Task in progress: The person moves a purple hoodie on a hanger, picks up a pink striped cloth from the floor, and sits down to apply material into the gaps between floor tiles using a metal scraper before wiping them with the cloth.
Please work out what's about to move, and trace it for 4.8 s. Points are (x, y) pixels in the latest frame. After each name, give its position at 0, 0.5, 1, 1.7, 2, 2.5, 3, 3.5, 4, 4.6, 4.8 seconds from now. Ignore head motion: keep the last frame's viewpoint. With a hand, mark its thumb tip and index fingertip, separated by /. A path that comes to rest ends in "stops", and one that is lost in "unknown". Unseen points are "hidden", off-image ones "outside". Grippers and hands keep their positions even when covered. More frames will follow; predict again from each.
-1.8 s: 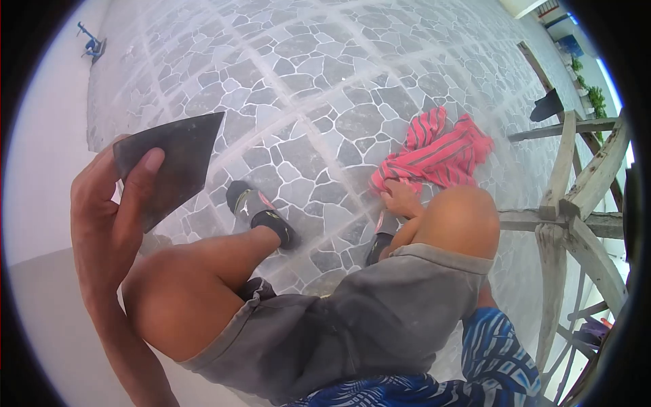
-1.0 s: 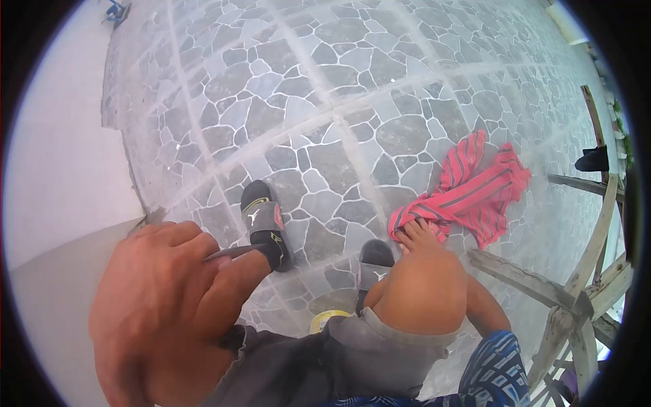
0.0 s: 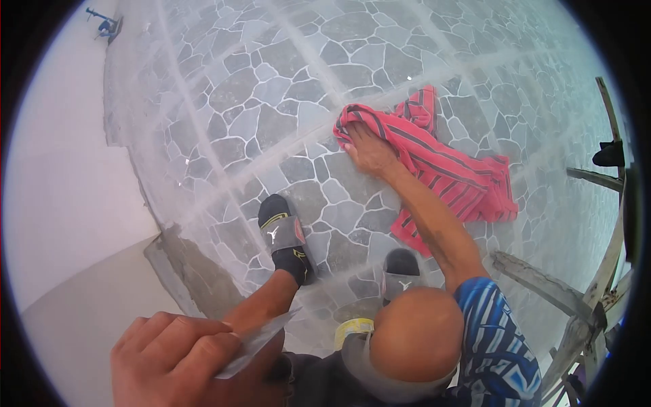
pink striped cloth: (437, 168) (431, 198) (413, 176) (403, 147) (495, 211) (486, 234) stops
dark metal scraper: (256, 342) (291, 220) (296, 224) (292, 223) (291, 226) (295, 225) (305, 229) stops
left hand: (233, 361)/(225, 342) (277, 208)/(279, 225) (279, 211)/(289, 216) (274, 212)/(284, 212) (272, 216)/(282, 214) (276, 215)/(286, 211) (288, 216)/(297, 215) stops
right hand: (353, 154)/(354, 134) (392, 231)/(388, 209) (389, 225)/(387, 202) (376, 171)/(376, 153) (460, 224)/(473, 213) (436, 247)/(446, 242) (425, 242)/(433, 239) stops

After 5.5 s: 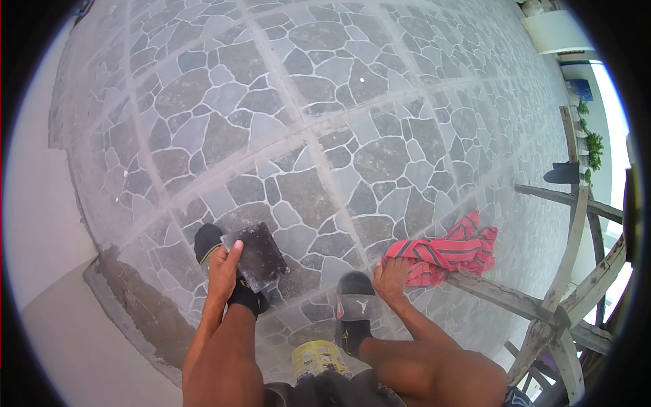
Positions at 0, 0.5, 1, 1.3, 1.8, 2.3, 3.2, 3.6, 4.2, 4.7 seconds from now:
pink striped cloth: (445, 253) (443, 253) (442, 254) (441, 254) (442, 254) (442, 254) (433, 237) stops
dark metal scraper: (256, 255) (256, 255) (256, 255) (256, 256) (255, 256) (255, 256) (293, 264) (351, 171) (347, 143) (341, 135)
left hand: (237, 242)/(247, 241) (237, 243)/(247, 242) (237, 243)/(247, 242) (238, 243)/(247, 241) (237, 243)/(248, 242) (237, 243)/(248, 243) (279, 252)/(284, 250) (257, 252)/(256, 248) (258, 258)/(257, 254) (259, 259)/(257, 256)
right hand: (377, 265)/(388, 260) (379, 264)/(388, 259) (377, 265)/(387, 261) (377, 266)/(387, 262) (377, 265)/(388, 261) (381, 263)/(389, 259) (298, 257)/(292, 256) (356, 161)/(355, 162) (352, 137)/(355, 137) (346, 128)/(351, 126)

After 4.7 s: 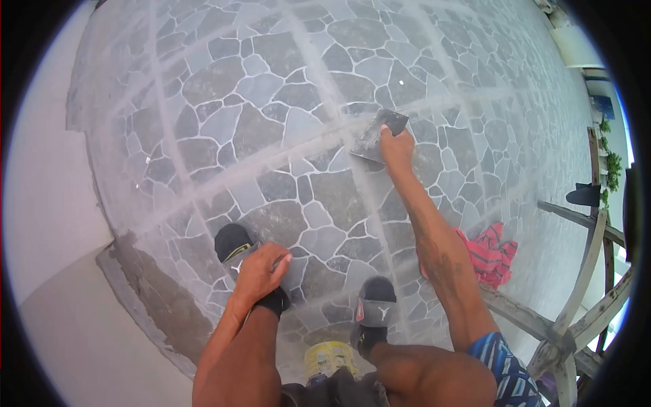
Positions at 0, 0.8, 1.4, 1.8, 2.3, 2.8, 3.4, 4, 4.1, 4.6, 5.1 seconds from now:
dark metal scraper: (378, 137) (366, 136) (358, 127) (388, 206) (396, 230) (363, 218) (350, 166) (349, 195) (350, 170) (350, 152) (349, 162)
right hand: (385, 131)/(389, 129) (372, 127)/(374, 127) (360, 120)/(364, 119) (388, 200)/(390, 196) (397, 230)/(401, 217) (370, 223)/(368, 204) (360, 183)/(357, 172) (362, 195)/(354, 182) (362, 175)/(354, 161) (362, 163)/(361, 158) (360, 170)/(357, 163)

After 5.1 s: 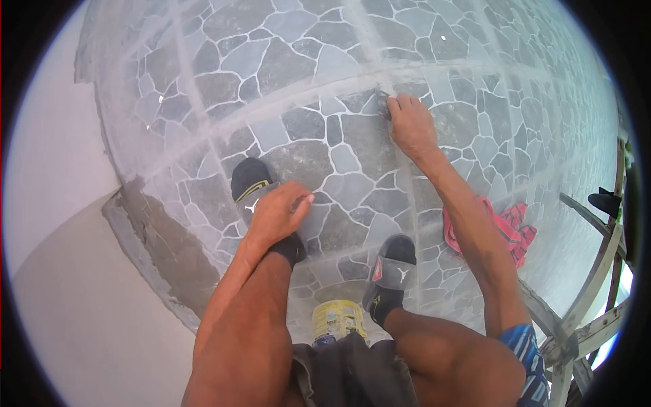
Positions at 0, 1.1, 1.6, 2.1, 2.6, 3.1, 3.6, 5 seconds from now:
dark metal scraper: (386, 106) (394, 106) (397, 117) (404, 130) (406, 144) (399, 121) (397, 115) (393, 113)
right hand: (397, 116)/(394, 108) (394, 100)/(400, 106) (399, 105)/(403, 113) (405, 115)/(410, 117) (408, 126)/(411, 130) (401, 104)/(404, 113) (399, 99)/(403, 107) (395, 97)/(398, 102)

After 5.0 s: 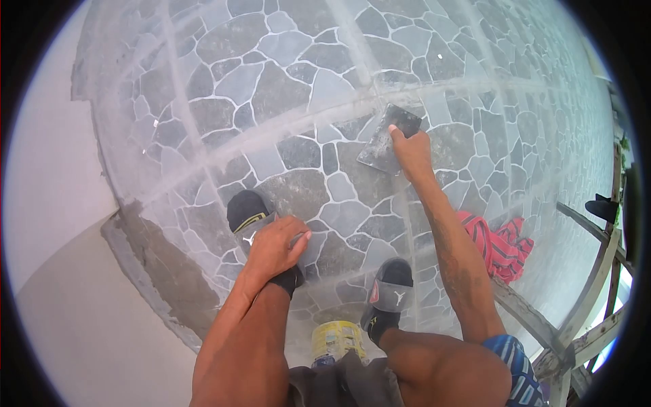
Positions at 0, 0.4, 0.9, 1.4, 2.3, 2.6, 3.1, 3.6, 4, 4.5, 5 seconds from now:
dark metal scraper: (389, 138) (386, 135) (376, 142) (371, 137) (377, 129) (357, 108) (356, 108) (358, 107) (350, 106) (308, 114) (275, 126)
right hand: (391, 122)/(394, 127) (388, 124)/(392, 130) (379, 122)/(382, 128) (372, 117)/(377, 125) (375, 113)/(379, 117) (360, 98)/(367, 102) (359, 97)/(365, 103) (354, 97)/(366, 101) (339, 105)/(355, 97) (309, 112)/(319, 98) (275, 126)/(285, 114)

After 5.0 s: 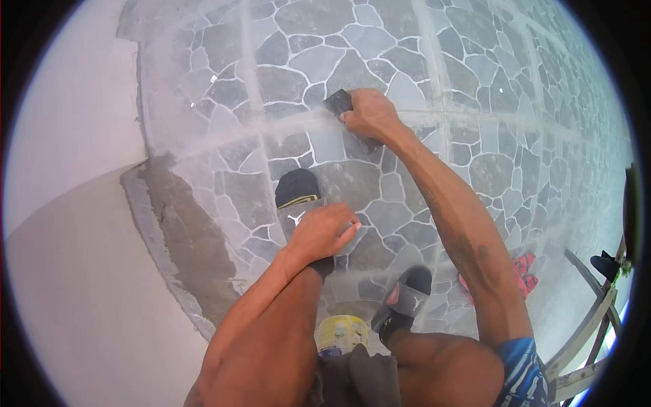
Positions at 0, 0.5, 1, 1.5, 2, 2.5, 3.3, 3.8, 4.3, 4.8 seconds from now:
dark metal scraper: (348, 113) (319, 116) (430, 112) (410, 116) (288, 130) (264, 128) (274, 152) (276, 160) (300, 145) (300, 144)
left hand: (354, 226)/(351, 222) (324, 226)/(321, 225) (308, 236)/(304, 235) stops
right hand: (350, 114)/(359, 104) (327, 116)/(333, 107) (415, 103)/(419, 96) (392, 107)/(397, 103) (277, 124)/(293, 116) (260, 129)/(272, 118) (286, 160)/(281, 150) (286, 165)/(285, 157) (309, 152)/(305, 142) (307, 154)/(304, 143)

